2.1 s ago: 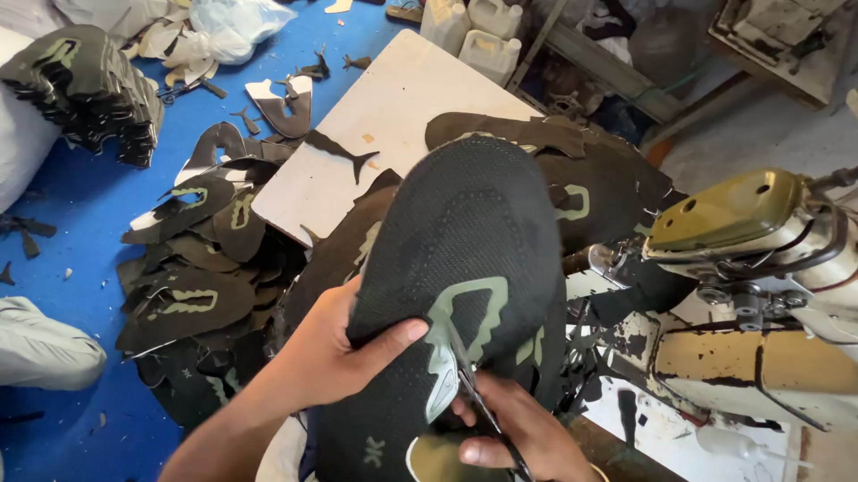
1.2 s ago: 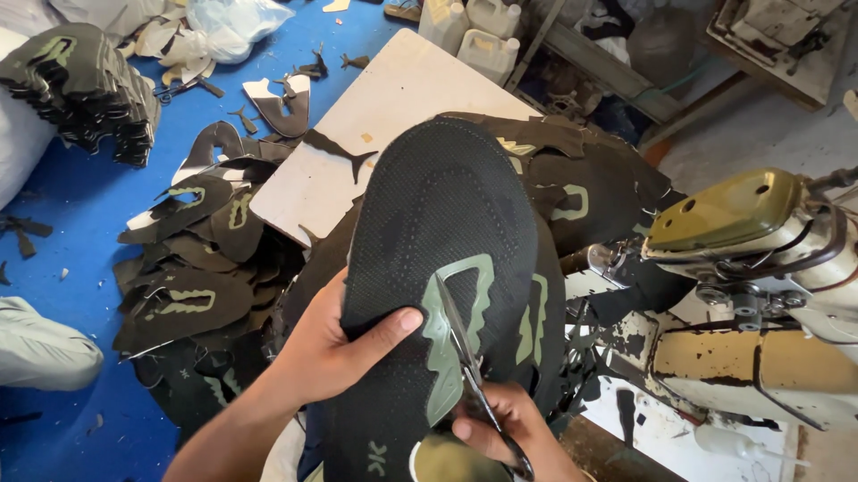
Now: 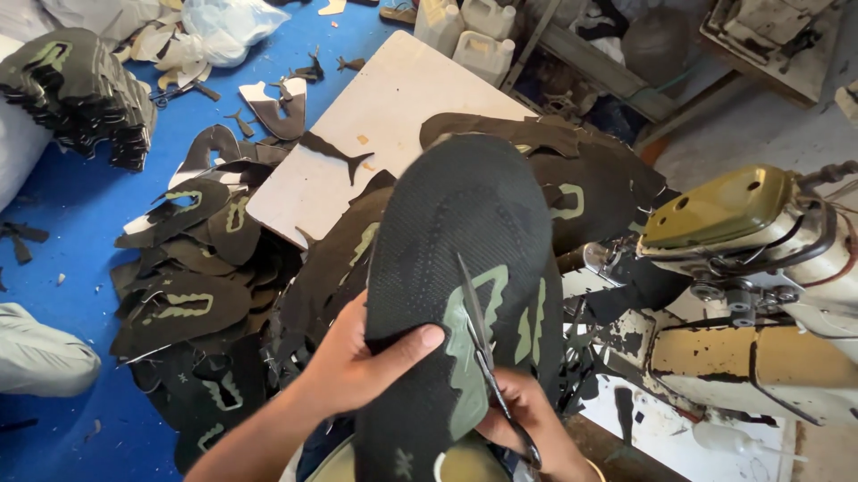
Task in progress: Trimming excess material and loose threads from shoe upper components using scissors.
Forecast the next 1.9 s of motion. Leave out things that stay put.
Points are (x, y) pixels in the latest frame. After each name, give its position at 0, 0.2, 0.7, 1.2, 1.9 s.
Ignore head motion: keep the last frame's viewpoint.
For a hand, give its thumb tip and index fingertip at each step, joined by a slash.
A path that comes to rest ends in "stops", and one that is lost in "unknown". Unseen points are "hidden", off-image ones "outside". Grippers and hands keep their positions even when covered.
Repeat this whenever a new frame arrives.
metal scissors: (488, 367) (482, 368) (502, 327) (505, 311) (484, 332)
black shoe upper with green trim: (456, 292) (448, 299) (476, 285) (484, 283) (474, 320)
left hand: (430, 337)/(434, 304) (425, 316)/(423, 264) (423, 331)/(395, 289) unknown
right hand: (476, 418)/(454, 393) (474, 415)/(461, 381) (506, 408)/(465, 349) (509, 385)/(483, 328) (506, 408)/(481, 359)

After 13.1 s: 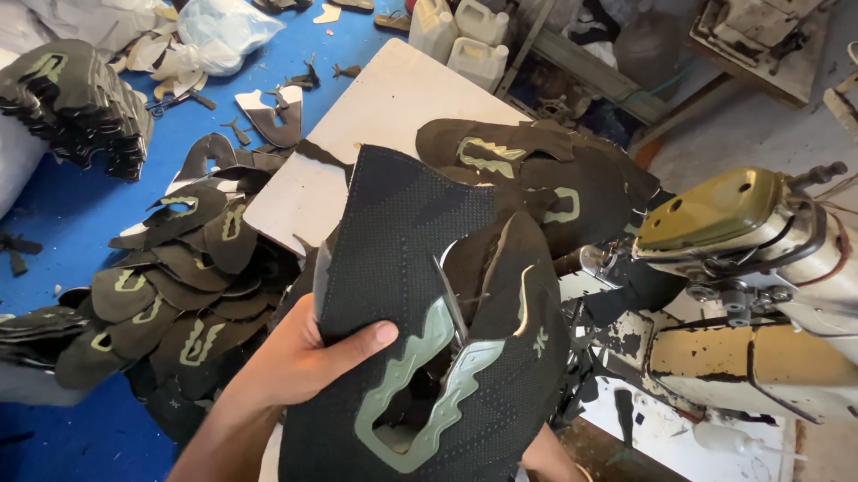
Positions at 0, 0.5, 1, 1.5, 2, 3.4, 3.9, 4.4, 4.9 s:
metal scissors: hidden hidden hidden (503, 382) (606, 398) hidden hidden (484, 326) (466, 360)
black shoe upper with green trim: (418, 341) (422, 347) (284, 337) (203, 268) stops
black shoe upper with green trim: (526, 274) (526, 274) (526, 274) (526, 274) (608, 347) (362, 234) (377, 236) (397, 268) (418, 251)
left hand: (387, 339)/(397, 333) (397, 336)/(408, 319) (276, 341)/(260, 305) (231, 253)/(187, 237) (523, 352)/(520, 275) (412, 329)/(410, 306) (401, 317)/(402, 294) (419, 347)/(416, 327) (376, 323)/(374, 289)

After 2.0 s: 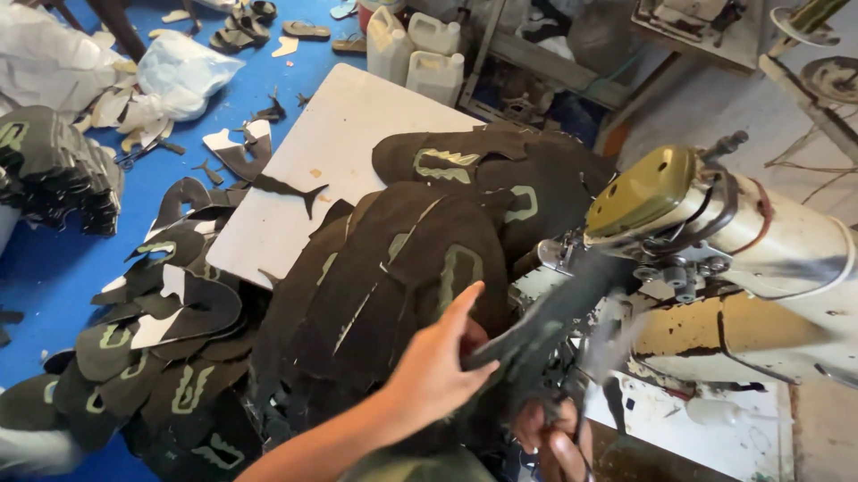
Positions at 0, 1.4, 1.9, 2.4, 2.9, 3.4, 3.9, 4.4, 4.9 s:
metal scissors: (579, 395) hidden hidden (452, 336) (444, 372) (431, 392) (428, 390) (429, 393) (434, 380)
black shoe upper with green trim: (526, 351) (199, 282) (215, 282) (241, 310) (266, 290) (234, 311) (176, 327) (181, 352) (215, 328)
left hand: (486, 359)/(473, 283) (366, 351)/(364, 328) (353, 339)/(354, 316) (375, 367)/(373, 347) (329, 349)/(327, 314) (332, 356)/(340, 326) (331, 350)/(334, 310) (346, 365)/(354, 320) (354, 361)/(356, 330)

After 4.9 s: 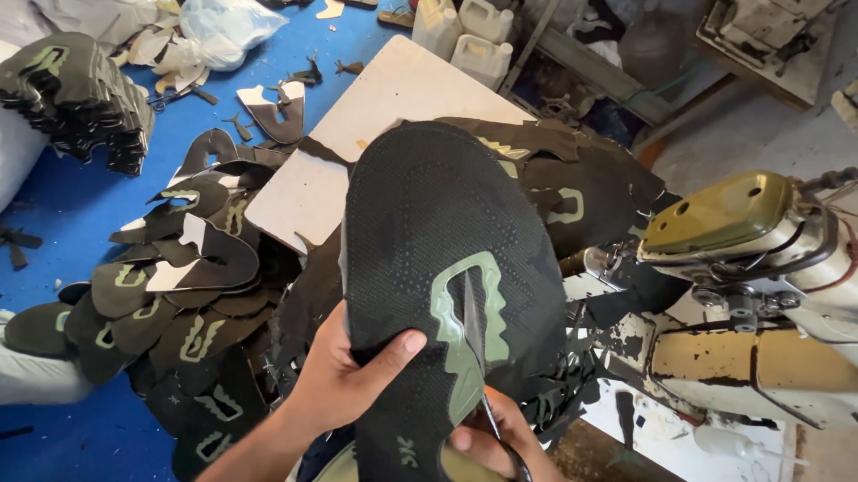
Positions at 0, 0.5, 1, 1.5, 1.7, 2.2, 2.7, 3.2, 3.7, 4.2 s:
metal scissors: (480, 368) (470, 378) (471, 371) (480, 352) (478, 373) (469, 372) (472, 364) (468, 356) (472, 330) (474, 323)
black shoe upper with green trim: (449, 284) (442, 293) (449, 307) (457, 299) (458, 304) (451, 307) (461, 308) (457, 301) (465, 294) (476, 297)
left hand: (413, 337)/(415, 307) (402, 324)/(403, 285) (416, 337)/(421, 301) (422, 338)/(420, 303) (418, 342)/(421, 299) (401, 317)/(398, 273) (405, 312)/(399, 270) (404, 308)/(394, 261) (408, 294)/(407, 228) (414, 313)/(417, 239)
right hand: (457, 429)/(424, 374) (464, 446)/(465, 430) (459, 434)/(437, 386) (472, 443)/(447, 369) (467, 436)/(446, 398) (468, 449)/(444, 410) (477, 444)/(440, 375) (471, 430)/(431, 366) (471, 395)/(443, 337) (512, 393)/(474, 339)

